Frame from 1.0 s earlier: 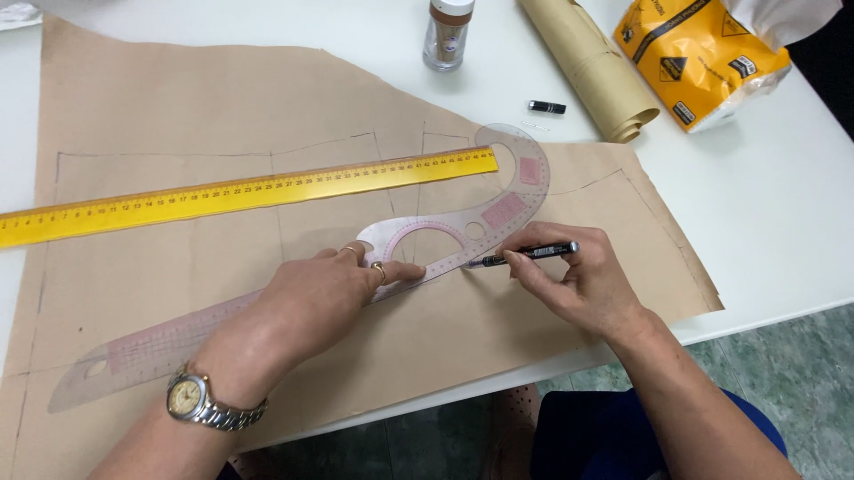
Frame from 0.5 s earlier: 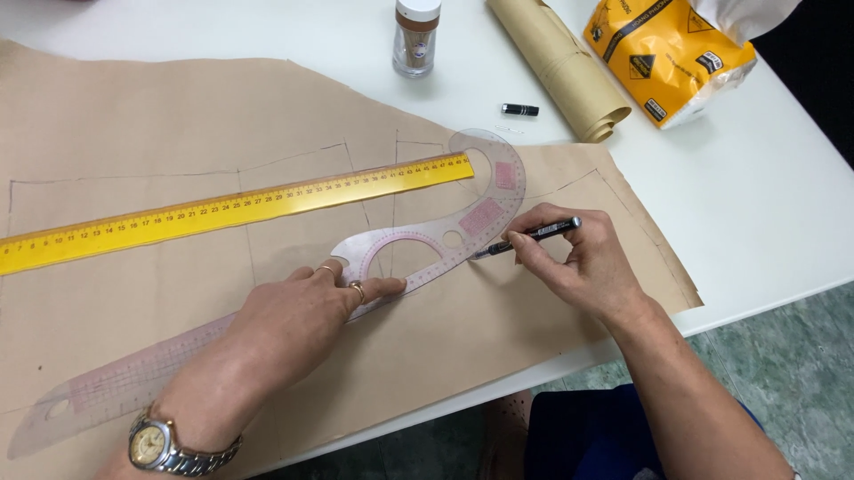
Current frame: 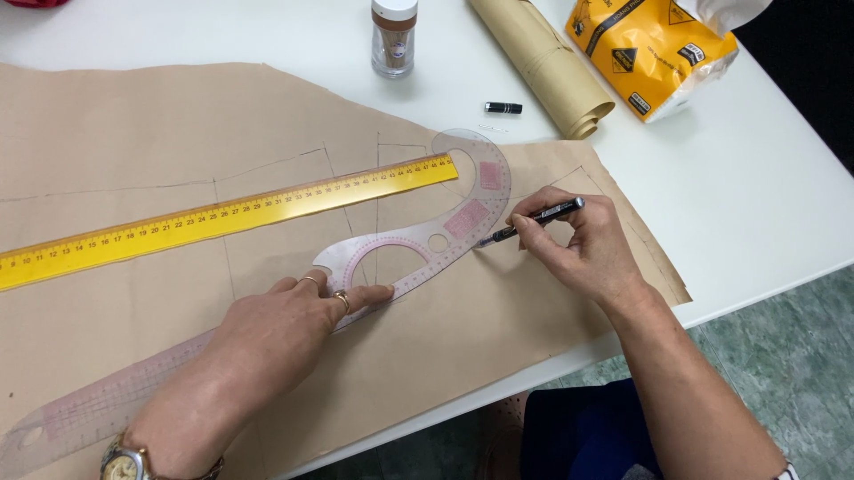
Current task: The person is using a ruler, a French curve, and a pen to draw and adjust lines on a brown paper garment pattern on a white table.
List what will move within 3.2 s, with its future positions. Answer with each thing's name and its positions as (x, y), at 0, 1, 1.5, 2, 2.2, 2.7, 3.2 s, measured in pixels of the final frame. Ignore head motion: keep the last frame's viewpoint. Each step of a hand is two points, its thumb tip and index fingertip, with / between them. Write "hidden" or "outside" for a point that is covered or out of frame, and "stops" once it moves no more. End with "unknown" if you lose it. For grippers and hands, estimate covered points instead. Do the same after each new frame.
black pen: (531, 221) (509, 208) (503, 205) (577, 171) (568, 189) (557, 200) (517, 241)
left hand: (302, 313)/(389, 290) (360, 302)/(382, 301) (431, 254)/(447, 243) (440, 249)/(464, 235) (442, 250)/(467, 235) (440, 251)/(466, 232) (444, 247)/(469, 227)
right hand: (514, 217)/(509, 223) (498, 223)/(477, 223) (490, 223)/(470, 223) (574, 159)/(546, 159) (563, 178)/(546, 178) (546, 198)/(536, 190) (500, 246)/(494, 237)

